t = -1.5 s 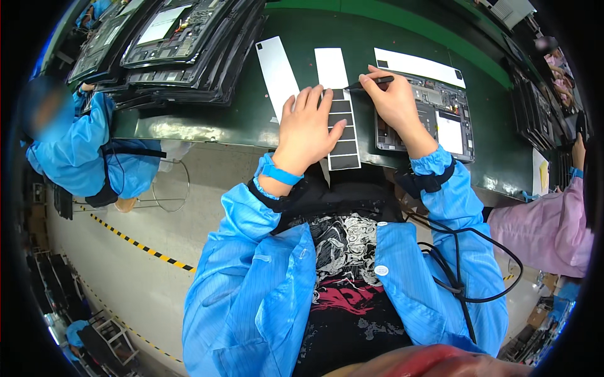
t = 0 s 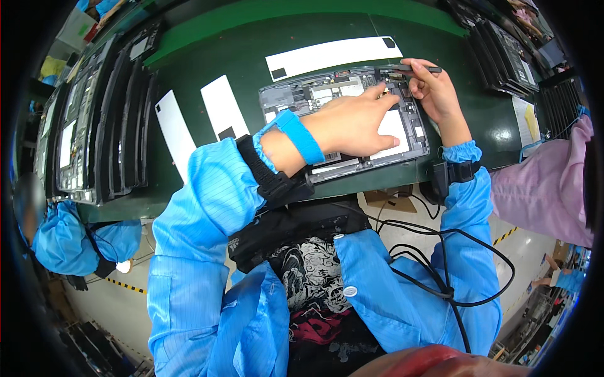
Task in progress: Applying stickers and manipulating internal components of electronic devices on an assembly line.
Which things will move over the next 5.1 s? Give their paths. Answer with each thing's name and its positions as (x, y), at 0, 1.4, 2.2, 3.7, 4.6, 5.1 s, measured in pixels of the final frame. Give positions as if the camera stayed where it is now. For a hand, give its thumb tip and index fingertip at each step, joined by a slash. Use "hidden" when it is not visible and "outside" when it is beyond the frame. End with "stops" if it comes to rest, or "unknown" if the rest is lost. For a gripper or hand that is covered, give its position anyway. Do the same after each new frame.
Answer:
open laptop chassis: (342, 123) (342, 123) (344, 116) (149, 44) stops
open laptop chassis: hidden hidden hidden (314, 62) (341, 123) (366, 143)
black tweezers: (412, 69) (409, 75) hidden hidden (325, 43) (364, 47)
left hand: (391, 139)/(392, 97) (400, 151)/(396, 111) (317, 191)/(298, 149) (290, 169)/(229, 112) (299, 89)/(289, 71) (311, 140)/(292, 116)
right hand: (415, 61)/(403, 60) (410, 68)/(401, 67) (422, 111)/(424, 90) (435, 46)/(431, 31) (311, 30)/(308, 46) (420, 174)/(440, 151)

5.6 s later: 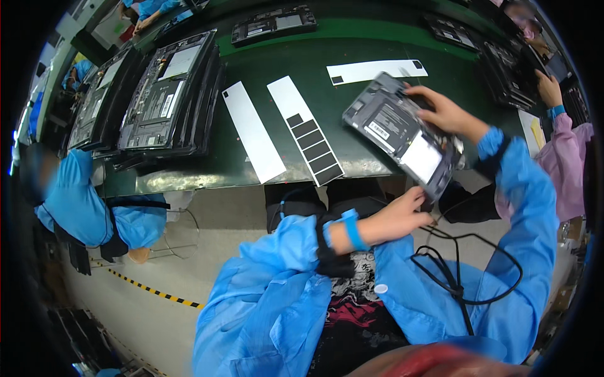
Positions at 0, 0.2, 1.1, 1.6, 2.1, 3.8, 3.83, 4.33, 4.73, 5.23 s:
open laptop chassis: (404, 137) (389, 128) stops
black tweezers: (401, 69) (401, 69) (363, 69) (359, 69) (370, 60) (426, 98) (426, 100) (425, 88) (421, 125) (328, 111)
left hand: (431, 217)/(428, 188) (446, 195)/(440, 179) (347, 100)/(339, 84) (346, 100)/(338, 86) (348, 100)/(341, 85) (394, 99)/(380, 103) (394, 100)/(381, 104) (392, 101)/(372, 103) (313, 156)/(300, 125) (314, 152)/(294, 123)
right hand: (418, 113)/(406, 92) (377, 101)/(360, 86) (359, 63)/(357, 66) (357, 65)/(355, 67) (368, 56)/(363, 54) (424, 91)/(417, 91) (424, 92)/(417, 92) (425, 83)/(419, 83) (417, 118)/(409, 114) (321, 109)/(324, 108)

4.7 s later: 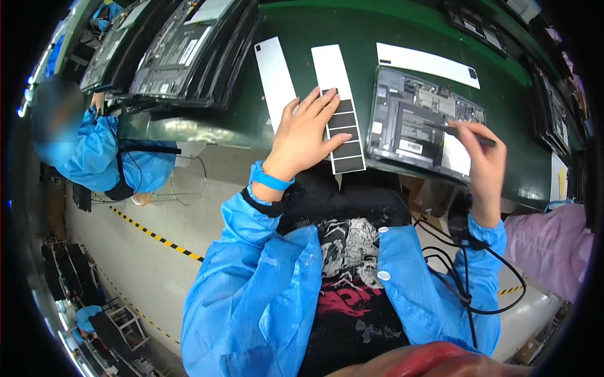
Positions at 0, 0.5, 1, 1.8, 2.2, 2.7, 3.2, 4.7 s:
black tweezers: (461, 133) (365, 89) (366, 90) (454, 93) (453, 96) (450, 98) (450, 96) (364, 86)
left hand: (340, 133)/(334, 97) (343, 129)/(328, 93) (342, 130)/(329, 93) (340, 119)/(331, 83) (400, 147)/(415, 118) (398, 151)/(414, 120) (414, 149)/(423, 110) (347, 128)/(331, 88)
right hand: (461, 125)/(453, 119) (361, 85)/(364, 85) (359, 86)/(361, 86) (445, 84)/(438, 80) (451, 90)/(442, 87) (449, 90)/(443, 89) (448, 89)/(442, 87) (361, 83)/(364, 82)

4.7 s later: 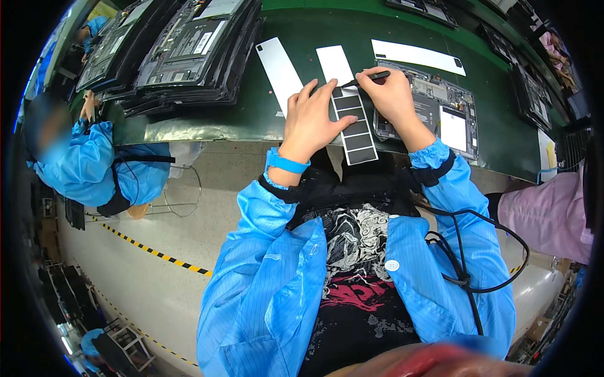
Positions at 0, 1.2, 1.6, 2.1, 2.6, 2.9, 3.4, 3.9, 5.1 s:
open laptop chassis: (427, 111) (427, 111) (427, 111) (427, 111) (427, 111) (427, 111) (427, 111) (427, 111) outside
black tweezers: (364, 79) (360, 74) (363, 72) (395, 72) (481, 93) (482, 99) (479, 101) (491, 96) (368, 18)
white sheet with rows of black stickers: (346, 104) (345, 100) (345, 98) (346, 97) (333, 72) (333, 72) (333, 72) (333, 72) (345, 89)
left hand: (351, 119)/(334, 82) (345, 113)/(330, 83) (347, 111)/(332, 81) (343, 107)/(329, 79) (448, 127)/(452, 101) (453, 143)/(458, 123) (450, 146)/(455, 129) (460, 152)/(460, 118) (356, 125)/(346, 95)
right hand: (362, 76)/(363, 75) (356, 71)/(357, 70) (359, 69)/(358, 67) (391, 65)/(388, 62) (480, 92)/(473, 88) (478, 96)/(471, 94) (476, 98)/(470, 96) (483, 94)/(476, 90) outside

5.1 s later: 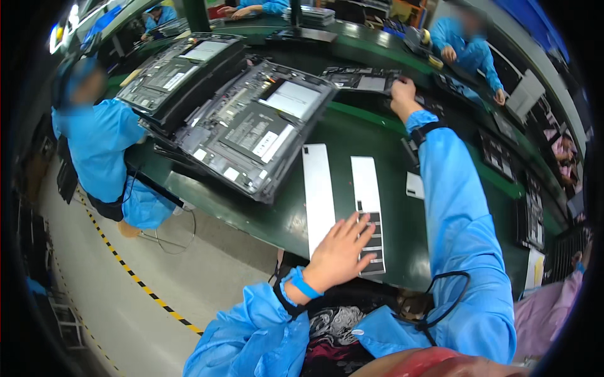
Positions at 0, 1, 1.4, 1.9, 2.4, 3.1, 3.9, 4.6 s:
open laptop chassis: (363, 81) (332, 86) stops
open laptop chassis: (429, 104) (402, 106) (455, 166) (425, 243) stops
black tweezers: (411, 153) (411, 153) (447, 202) (479, 261) (446, 188) (431, 184) (468, 216) (465, 215)
left hand: (369, 252)/(368, 223) (371, 259)/(373, 232) (358, 243)/(367, 222) (397, 271)/(396, 240) (413, 198)/(406, 176) (412, 202)/(403, 176) (444, 208)/(429, 210) (437, 211)/(425, 207)
right hand: (389, 79)/(391, 75) (435, 110)/(438, 106) (501, 190)/(502, 177) (474, 258)/(478, 247) (446, 177)/(437, 184) (433, 180)/(430, 178) (469, 210)/(463, 207) (463, 211)/(460, 209)

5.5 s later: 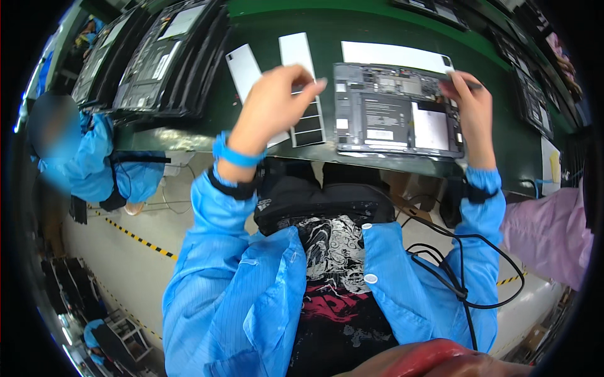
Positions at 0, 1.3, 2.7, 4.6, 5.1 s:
black tweezers: (462, 83) (412, 76) (422, 79) (427, 78) (462, 84)
white sheet with rows of black stickers: (302, 90) (302, 104) (297, 97) (290, 89) (295, 69)
left hand: (329, 88)/(312, 83) (308, 119)/(298, 93) (379, 135)/(381, 92) (302, 109)/(294, 83) (431, 130)/(436, 104)
right hand: (453, 75)/(446, 73) (393, 64)/(393, 61) (416, 73)/(411, 69) (417, 74)/(411, 67) (465, 81)/(456, 77)

